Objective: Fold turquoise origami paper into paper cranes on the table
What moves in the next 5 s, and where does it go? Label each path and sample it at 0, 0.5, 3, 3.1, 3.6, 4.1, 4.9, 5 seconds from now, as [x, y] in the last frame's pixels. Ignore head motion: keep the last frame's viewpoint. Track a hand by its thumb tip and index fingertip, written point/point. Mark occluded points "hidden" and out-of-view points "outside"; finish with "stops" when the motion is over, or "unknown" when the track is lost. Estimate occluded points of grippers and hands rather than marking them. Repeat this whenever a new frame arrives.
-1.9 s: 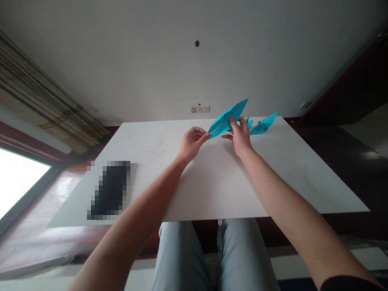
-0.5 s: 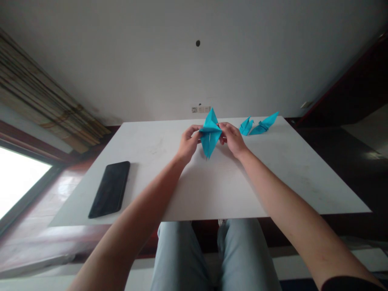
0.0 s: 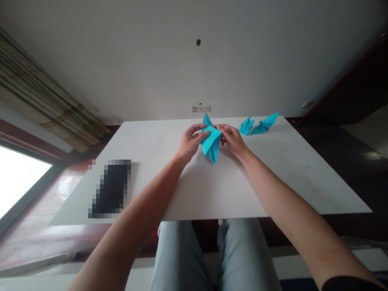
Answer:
turquoise origami paper: [212, 138] [212, 138] [197, 128] [196, 127] [199, 129] [199, 129] [207, 130] [209, 131]
right hand: [216, 125]/[213, 131] [219, 121]/[215, 130] [208, 144]/[208, 138] [205, 143]/[207, 139] [207, 138]/[209, 132] [212, 133]/[217, 134] [224, 117]/[213, 131] [223, 118]/[213, 129]

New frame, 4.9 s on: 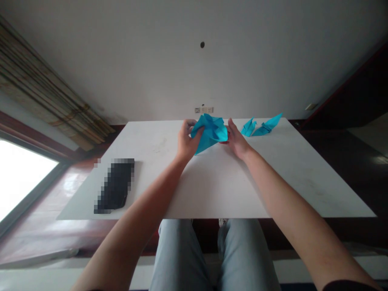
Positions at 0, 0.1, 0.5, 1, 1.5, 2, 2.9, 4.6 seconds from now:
turquoise origami paper: [209, 131] [211, 132] [215, 133] [217, 133] [222, 132] [226, 138] [232, 132] [214, 125]
left hand: [203, 126]/[197, 126] [206, 128]/[201, 128] [208, 135]/[210, 133] [208, 138]/[210, 133] [210, 138]/[211, 136] [218, 144]/[221, 142] [229, 158]/[222, 138] unknown
right hand: [227, 118]/[215, 132] [225, 119]/[215, 130] [217, 129]/[217, 130] [218, 127]/[217, 133] [224, 121]/[227, 122] unknown

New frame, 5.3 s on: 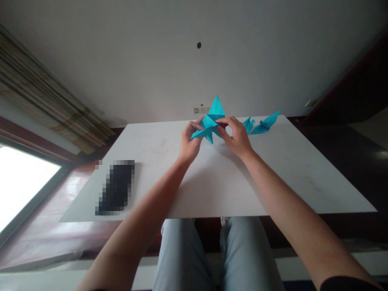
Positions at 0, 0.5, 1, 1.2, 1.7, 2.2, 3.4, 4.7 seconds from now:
turquoise origami paper: [210, 123] [208, 131] [207, 127] [209, 129] [218, 131] [220, 129] [221, 128] [204, 148]
left hand: [208, 130]/[201, 132] [213, 132]/[207, 127] [206, 130]/[204, 128] [206, 130]/[201, 132] [210, 129]/[205, 133] [198, 123]/[195, 130] [209, 136]/[202, 133] [213, 148]/[207, 138]
right hand: [216, 127]/[213, 125] [214, 130]/[213, 129] [214, 131]/[213, 128] [217, 127]/[215, 126] [226, 120]/[226, 117] [229, 115]/[229, 119] [233, 112]/[236, 121] [222, 135]/[217, 126]

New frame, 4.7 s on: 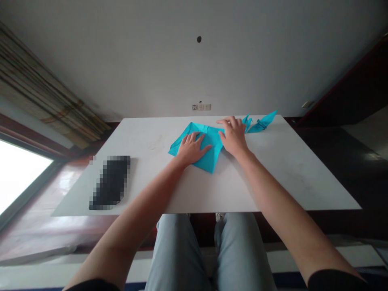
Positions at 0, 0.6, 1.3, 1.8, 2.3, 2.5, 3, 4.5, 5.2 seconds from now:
turquoise origami paper: [201, 145] [200, 146] [176, 138] [158, 135] stops
small turquoise paper crane: [247, 124] [247, 124] [247, 124] [246, 122] [211, 129] [211, 129] [210, 127] [213, 132] [213, 133]
left hand: [210, 146]/[205, 135] [203, 155]/[187, 136] [179, 148]/[169, 140] [175, 137]/[170, 126] [209, 135]/[205, 135] [209, 134]/[207, 137] [208, 129]/[202, 129] [205, 132]/[206, 132] [209, 137]/[207, 137]
right hand: [219, 133]/[214, 123] [203, 149]/[207, 135] [197, 144]/[197, 128] [236, 126]/[245, 114] [217, 125]/[217, 127] [214, 128]/[217, 126] [208, 133]/[212, 134] [216, 124]/[218, 129] [217, 123]/[220, 133]

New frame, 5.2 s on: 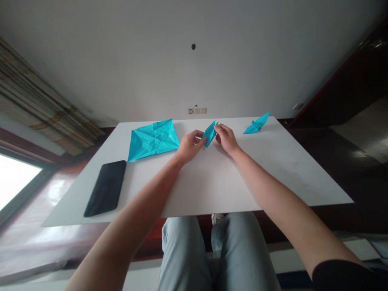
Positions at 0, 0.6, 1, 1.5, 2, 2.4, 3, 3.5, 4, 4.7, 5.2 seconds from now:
small turquoise paper crane: [210, 134] [203, 127] [203, 128] [207, 129] [204, 130] [206, 129] [201, 124] [207, 130] [204, 125] [201, 125] [203, 131]
left hand: [206, 139]/[205, 138] [205, 131]/[199, 132] [208, 133]/[200, 132] [208, 135]/[203, 137] [206, 132]/[203, 136] [207, 134]/[203, 134] [198, 126]/[194, 125] [200, 126]/[197, 127] [207, 130]/[203, 130] [201, 125]/[196, 131] [200, 124]/[198, 128]
right hand: [214, 124]/[217, 135] [203, 135]/[208, 136] [206, 132]/[212, 130] [204, 133]/[209, 135] [208, 131]/[211, 135] [207, 133]/[213, 135] [208, 130]/[217, 123] [207, 130]/[212, 129] [204, 136]/[207, 134] [208, 130]/[206, 122] [203, 135]/[207, 133]

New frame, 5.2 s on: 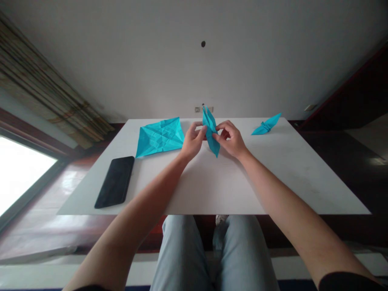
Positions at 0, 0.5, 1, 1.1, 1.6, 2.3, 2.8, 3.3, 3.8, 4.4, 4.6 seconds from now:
left hand: [208, 123]/[205, 127] [209, 125]/[206, 127] [213, 129]/[206, 130] [214, 131]/[206, 131] [214, 130]/[207, 133] [212, 127]/[210, 129] [216, 133]/[203, 124] [216, 130]/[210, 129] [211, 125]/[203, 130] [212, 126]/[205, 130] [209, 122]/[201, 129]
right hand: [210, 135]/[214, 133] [215, 131]/[213, 138] [209, 138]/[214, 135] [208, 140]/[213, 135] [210, 136]/[213, 135] [218, 127]/[220, 125] [211, 133]/[218, 131] [215, 129]/[221, 128] [219, 125]/[216, 129] [216, 127]/[219, 125] [216, 126]/[218, 123]

